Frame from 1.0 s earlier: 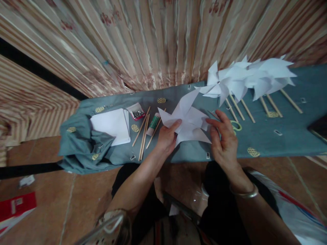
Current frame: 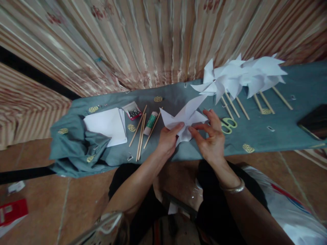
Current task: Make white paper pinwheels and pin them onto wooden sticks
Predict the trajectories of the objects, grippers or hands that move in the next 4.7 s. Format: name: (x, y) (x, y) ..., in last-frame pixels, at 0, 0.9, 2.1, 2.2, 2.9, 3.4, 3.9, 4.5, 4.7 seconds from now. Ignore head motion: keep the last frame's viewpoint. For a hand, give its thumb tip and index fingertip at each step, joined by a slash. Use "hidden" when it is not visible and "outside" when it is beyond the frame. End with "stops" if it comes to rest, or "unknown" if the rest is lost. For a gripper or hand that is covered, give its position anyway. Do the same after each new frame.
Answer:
left hand: (187, 122)/(183, 122) (188, 125)/(183, 122) (188, 127)/(185, 122) (189, 127)/(186, 123) (185, 124)/(183, 125) (185, 125)/(183, 126) (190, 127)/(185, 129) (191, 127)/(187, 125) (191, 126)/(186, 125)
right hand: (190, 128)/(191, 130) (190, 127)/(192, 129) (191, 128)/(191, 128) (192, 128)/(191, 129) (190, 131)/(188, 129) (192, 130)/(191, 130) (193, 130)/(192, 129) (192, 128)/(193, 123) (192, 128)/(193, 122)

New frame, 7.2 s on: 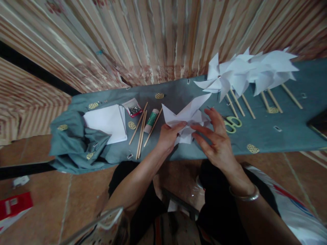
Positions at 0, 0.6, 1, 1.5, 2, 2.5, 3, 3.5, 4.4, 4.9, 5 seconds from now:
white paper pinwheel: (188, 123) (188, 123) (187, 124) (187, 123) (189, 124) (189, 124) (189, 124) (190, 125) (188, 123) (197, 131) (200, 133)
left hand: (189, 122)/(184, 121) (189, 123)/(184, 121) (191, 124)/(186, 122) (188, 123)/(185, 122) (191, 124)/(187, 122) (190, 124)/(187, 122) (191, 124)/(188, 122) (194, 125)/(188, 123) (190, 123)/(184, 121) (197, 133)/(192, 129) (200, 135)/(193, 130)
right hand: (195, 136)/(190, 128) (194, 136)/(192, 134) (197, 132)/(197, 132) (189, 136)/(190, 135) (197, 127)/(196, 126) (198, 125)/(197, 125) (195, 125)/(196, 125) (196, 125)/(196, 126) (202, 124)/(204, 122) (208, 129)/(206, 123) (205, 135)/(204, 125)

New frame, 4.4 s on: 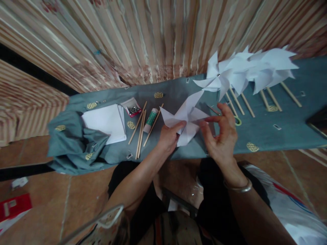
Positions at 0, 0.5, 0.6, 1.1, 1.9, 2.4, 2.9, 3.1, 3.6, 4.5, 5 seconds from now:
white paper pinwheel: (188, 122) (197, 130) (200, 132) (198, 133) (194, 131) (185, 130) (180, 132) (180, 133) (181, 130) (180, 128) (171, 122)
left hand: (189, 122)/(184, 120) (196, 131)/(191, 128) (199, 134)/(193, 129) (200, 135)/(196, 132) (195, 135)/(190, 129) (187, 138)/(182, 131) (181, 134)/(177, 129) (180, 133)/(177, 129) (180, 129)/(179, 128) (179, 128)/(177, 123) (171, 122)/(169, 124)
right hand: (201, 123)/(203, 121) (208, 128)/(205, 122) (204, 134)/(203, 124) (198, 136)/(198, 127) (196, 134)/(196, 124) (186, 131)/(186, 123) (179, 136)/(182, 129) (179, 136)/(182, 128) (182, 129)/(187, 124) (179, 128)/(184, 121) (171, 123)/(177, 118)

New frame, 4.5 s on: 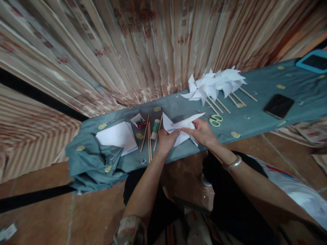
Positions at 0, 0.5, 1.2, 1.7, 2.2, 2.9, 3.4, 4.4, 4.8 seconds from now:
white paper pinwheel: (181, 129) (174, 126) (171, 122) (117, 119) (121, 118) (121, 118) (129, 117) (166, 120) (169, 122)
left hand: (180, 129)/(178, 127) (173, 126)/(172, 127) (170, 123)/(168, 123) (117, 119)/(116, 120) (120, 118)/(117, 118) (120, 119)/(118, 118) (128, 118)/(126, 116) (167, 120)/(163, 120) (169, 123)/(167, 122)
right hand: (180, 129)/(182, 124) (174, 126)/(177, 123) (180, 114)/(180, 115) (146, 123)/(144, 125) (137, 124)/(134, 123) (136, 122)/(133, 123) unknown

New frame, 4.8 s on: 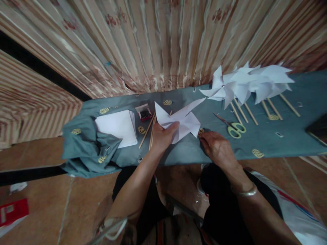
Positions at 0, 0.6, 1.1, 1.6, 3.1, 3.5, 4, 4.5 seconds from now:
white paper pinwheel: (178, 122) (194, 130) (194, 132) (193, 132) (193, 134) (195, 135) stops
small metal thumbtack: (204, 132) (201, 134) (196, 134) (197, 134) (198, 135) (200, 136) (199, 136) (196, 133)
left hand: (178, 123)/(176, 121) (194, 130)/(191, 130) (197, 133)/(193, 132) (197, 133)/(193, 133) (197, 135)/(193, 136) (199, 137)/(194, 137) (199, 137)/(193, 134) (199, 136)/(193, 131)
right hand: (201, 139)/(197, 138) (205, 138)/(200, 138) (199, 136)/(198, 137) (198, 135)/(197, 136) (198, 137)/(199, 137) (198, 137)/(200, 137) (198, 136)/(199, 137) (198, 134)/(206, 122)

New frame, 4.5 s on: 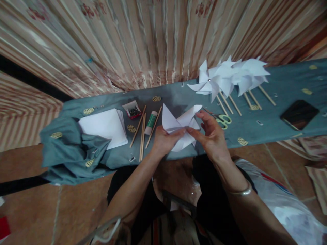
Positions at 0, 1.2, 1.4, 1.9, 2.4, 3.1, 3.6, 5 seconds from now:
white paper pinwheel: (184, 127) (190, 132) (189, 133) (188, 132) stops
small metal thumbtack: (185, 128) (190, 132) (189, 133) hidden hidden hidden hidden hidden
left hand: (188, 130)/(182, 126) (192, 134)/(185, 130) (190, 134)/(183, 133) stops
right hand: (187, 128)/(194, 116) (191, 135)/(191, 128) (190, 136)/(191, 130) (189, 133)/(189, 131) stops

